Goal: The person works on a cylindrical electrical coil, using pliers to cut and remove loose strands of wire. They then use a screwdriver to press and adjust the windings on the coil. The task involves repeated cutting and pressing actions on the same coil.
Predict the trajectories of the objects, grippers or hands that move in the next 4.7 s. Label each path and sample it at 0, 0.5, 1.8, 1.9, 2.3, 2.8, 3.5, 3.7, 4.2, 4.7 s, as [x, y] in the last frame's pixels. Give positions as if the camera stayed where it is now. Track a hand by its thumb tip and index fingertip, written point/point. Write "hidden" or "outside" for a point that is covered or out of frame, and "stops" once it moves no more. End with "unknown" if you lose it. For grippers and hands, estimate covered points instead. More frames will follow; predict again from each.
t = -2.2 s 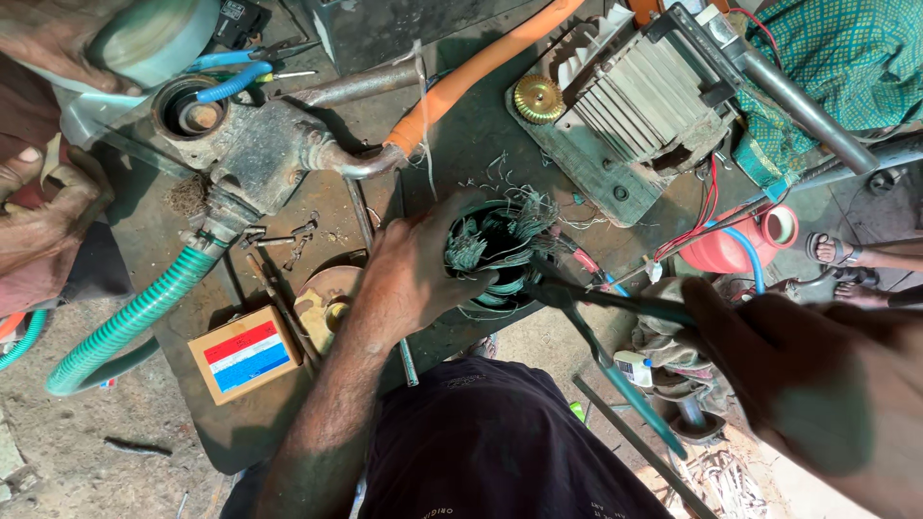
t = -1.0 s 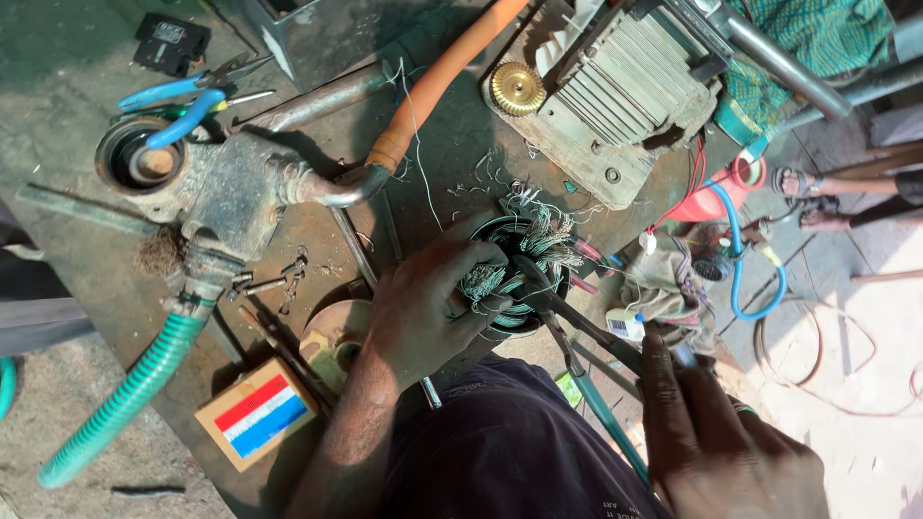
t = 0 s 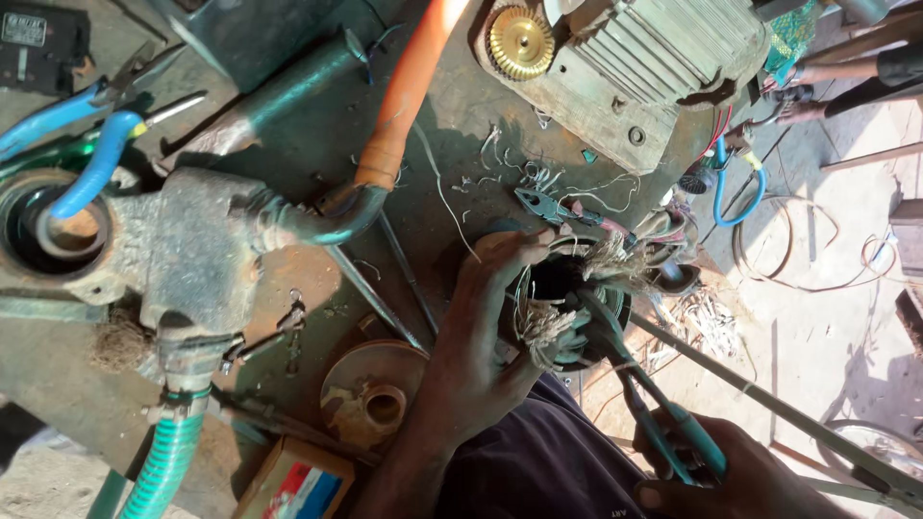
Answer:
long teal-handled cutting pliers: [637, 378] [612, 363] [608, 382] [609, 380] [609, 378] [596, 375] [634, 348] [657, 284] [638, 223] [611, 189]
left hand: [561, 336]/[539, 245] [556, 327]/[531, 253] [554, 324]/[539, 265] [555, 322]/[536, 261] [550, 323]/[534, 268] [552, 323]/[535, 266] [554, 320]/[535, 265] [545, 322]/[526, 260] [566, 353]/[493, 253] [546, 327]/[502, 233]
right hand: [643, 494]/[647, 456] [616, 425]/[649, 441] [623, 434]/[623, 431] [624, 433]/[625, 427] [648, 462]/[642, 434] [605, 424]/[602, 382] [619, 370]/[595, 342] [648, 330]/[628, 308] [665, 259]/[662, 225] [674, 289]/[701, 234]

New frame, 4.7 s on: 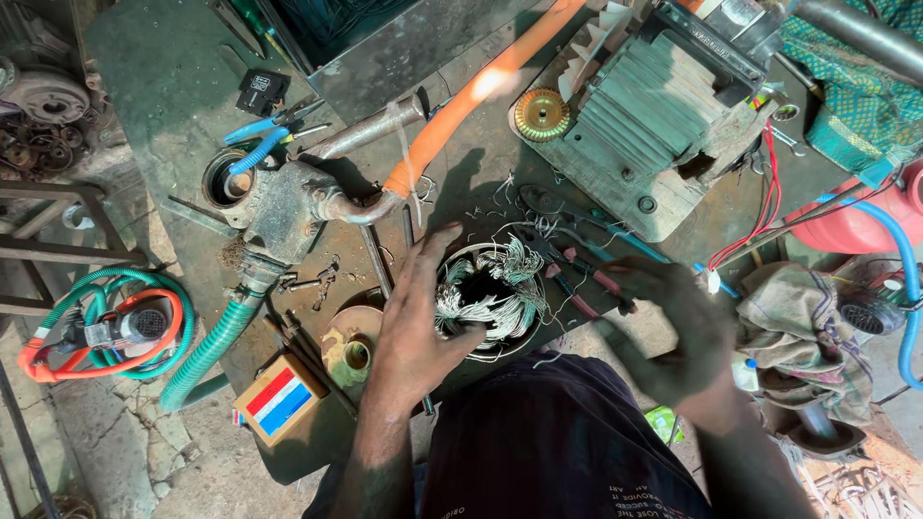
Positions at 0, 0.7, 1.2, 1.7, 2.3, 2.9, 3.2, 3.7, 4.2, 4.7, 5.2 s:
cylindrical stator coil with wire windings: [487, 298] [487, 297] [482, 301] [491, 305] [508, 304] [508, 301] [508, 301] [499, 312] [483, 308] [481, 306] [472, 305]
long teal-handled cutting pliers: [591, 234] [591, 234] [591, 234] [591, 234] [591, 234] [611, 243] [616, 261] [716, 418] [569, 391] [511, 369] [557, 398]
left hand: [485, 328]/[448, 232] [462, 297]/[427, 242] [454, 293]/[428, 252] [487, 337]/[463, 230] [497, 330]/[554, 185] [490, 314]/[534, 178] [504, 316]/[529, 178] [497, 336]/[512, 199] [476, 298]/[487, 220] [469, 290]/[482, 231] [465, 294]/[473, 246]
right hand: [600, 326]/[615, 272] [481, 323]/[521, 223] [516, 284]/[524, 231] [512, 285]/[530, 225] [514, 307]/[538, 230] [629, 279]/[619, 252] [647, 304]/[653, 272] [808, 491]/[794, 430] [718, 476]/[663, 358] [617, 379]/[598, 321] [627, 502]/[649, 408]

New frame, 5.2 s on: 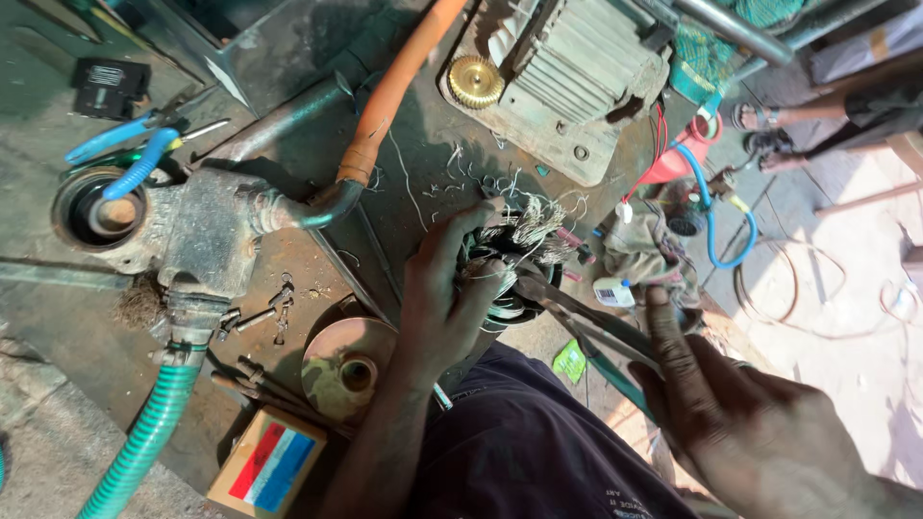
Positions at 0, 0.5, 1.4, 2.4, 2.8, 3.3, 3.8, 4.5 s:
long teal-handled cutting pliers: [594, 334] [607, 356] [595, 349] [609, 383] [599, 366] [599, 362] [607, 380] [599, 361]
left hand: [494, 262]/[495, 210] [486, 258]/[492, 223] [476, 244]/[489, 216] [477, 248]/[494, 221] [477, 248]/[494, 215] [472, 252]/[491, 219] [473, 242]/[491, 217] [468, 242]/[488, 219]
right hand: [668, 401]/[665, 316] [631, 401]/[623, 415] [613, 412]/[655, 433] [655, 449]/[662, 466] [621, 440]/[640, 458] [637, 459]/[625, 434] [660, 481]/[651, 465] [643, 448]/[641, 439]

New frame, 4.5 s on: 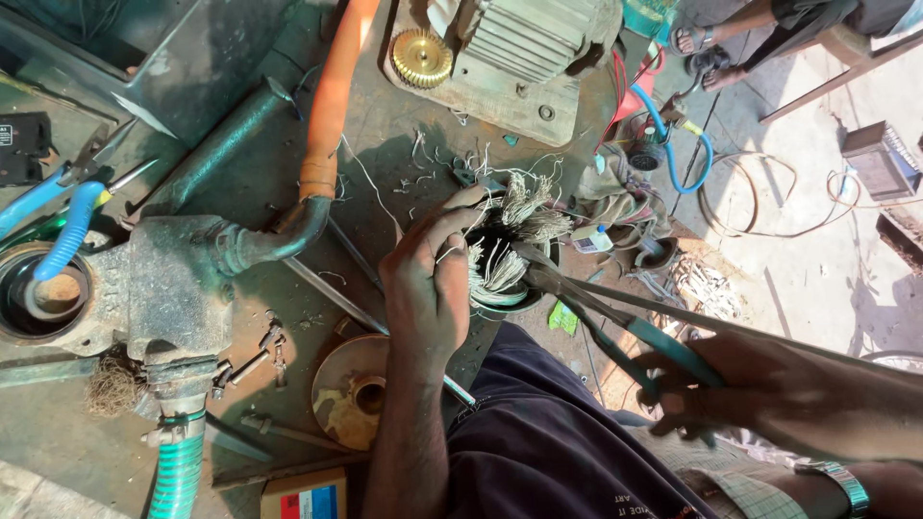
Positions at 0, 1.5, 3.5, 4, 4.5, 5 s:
cylindrical stator coil with wire windings: [508, 259] [504, 253] [439, 237] [488, 258] [479, 260] [479, 260]
long teal-handled cutting pliers: [613, 324] [581, 201] [521, 152] stops
left hand: [459, 237]/[475, 208] [493, 251]/[476, 207] [485, 227]/[420, 185] [475, 280]/[389, 239] [501, 346]/[387, 305] [481, 350]/[462, 348]
right hand: [673, 399]/[667, 389] [615, 225]/[607, 194] [508, 250]/[488, 160] [513, 234]/[507, 147] [577, 248]/[555, 192] [642, 217]/[644, 210]

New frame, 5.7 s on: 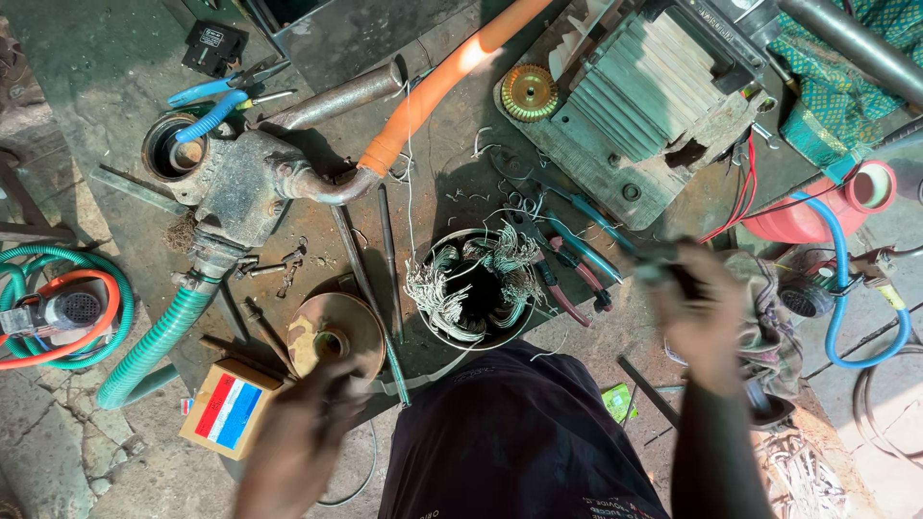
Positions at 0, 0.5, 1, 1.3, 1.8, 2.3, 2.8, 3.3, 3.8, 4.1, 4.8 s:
cylindrical stator coil with wire windings: [476, 288] [476, 282] [510, 276] [508, 288] [465, 265] [489, 275] [503, 262] [496, 287] [490, 283] [488, 270] [488, 253]
left hand: [357, 395]/[355, 378] [497, 402]/[431, 324] [519, 392]/[486, 309] [496, 342]/[487, 286] [432, 373]/[440, 340] [514, 293]/[533, 269] [535, 261]/[551, 244] [506, 303]/[511, 287] [489, 283]/[497, 279] [505, 237]/[508, 239] [545, 230]/[544, 206]
right hand: [647, 270]/[643, 258] [498, 332]/[501, 240] [487, 343]/[565, 232] [491, 343]/[561, 242] [448, 284]/[495, 220] [594, 330]/[596, 315] [566, 347]/[569, 321] [537, 359]/[544, 315] [532, 341]/[552, 295] [526, 306]/[554, 270] [528, 293]/[551, 272]

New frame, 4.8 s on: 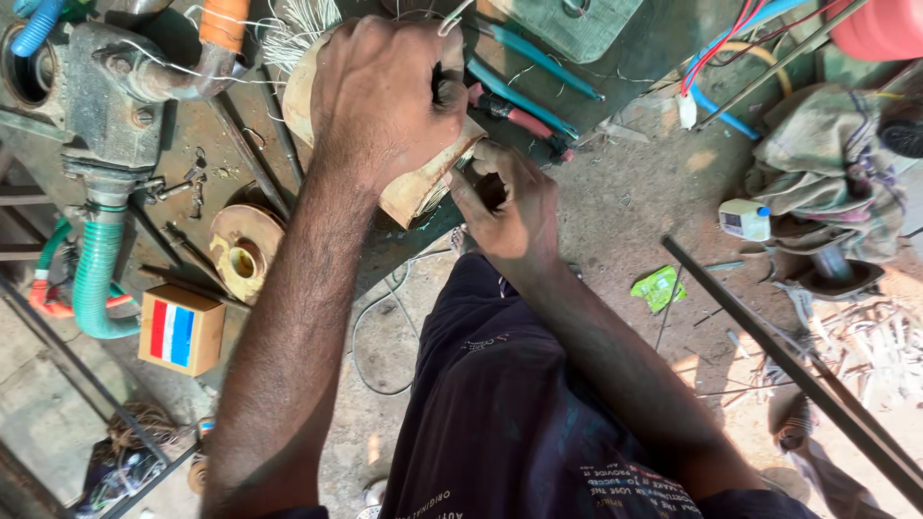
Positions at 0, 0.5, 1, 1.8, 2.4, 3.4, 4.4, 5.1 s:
cylindrical stator coil with wire windings: [387, 130] [389, 129] [387, 125] [378, 134] [388, 117] [402, 113] stops
left hand: [454, 85]/[444, 50] [462, 81]/[462, 58] [468, 80]/[458, 53] [437, 69]/[428, 47] [466, 86]/[461, 62] [487, 65]/[472, 43] [463, 49]/[463, 17] [477, 69]/[469, 50]
right hand: [448, 173]/[473, 142] [459, 185]/[482, 151] [436, 210]/[472, 141] [462, 201]/[459, 142] [467, 246]/[470, 193] [469, 185]/[476, 183] [454, 182]/[472, 175] [467, 197]/[485, 184]

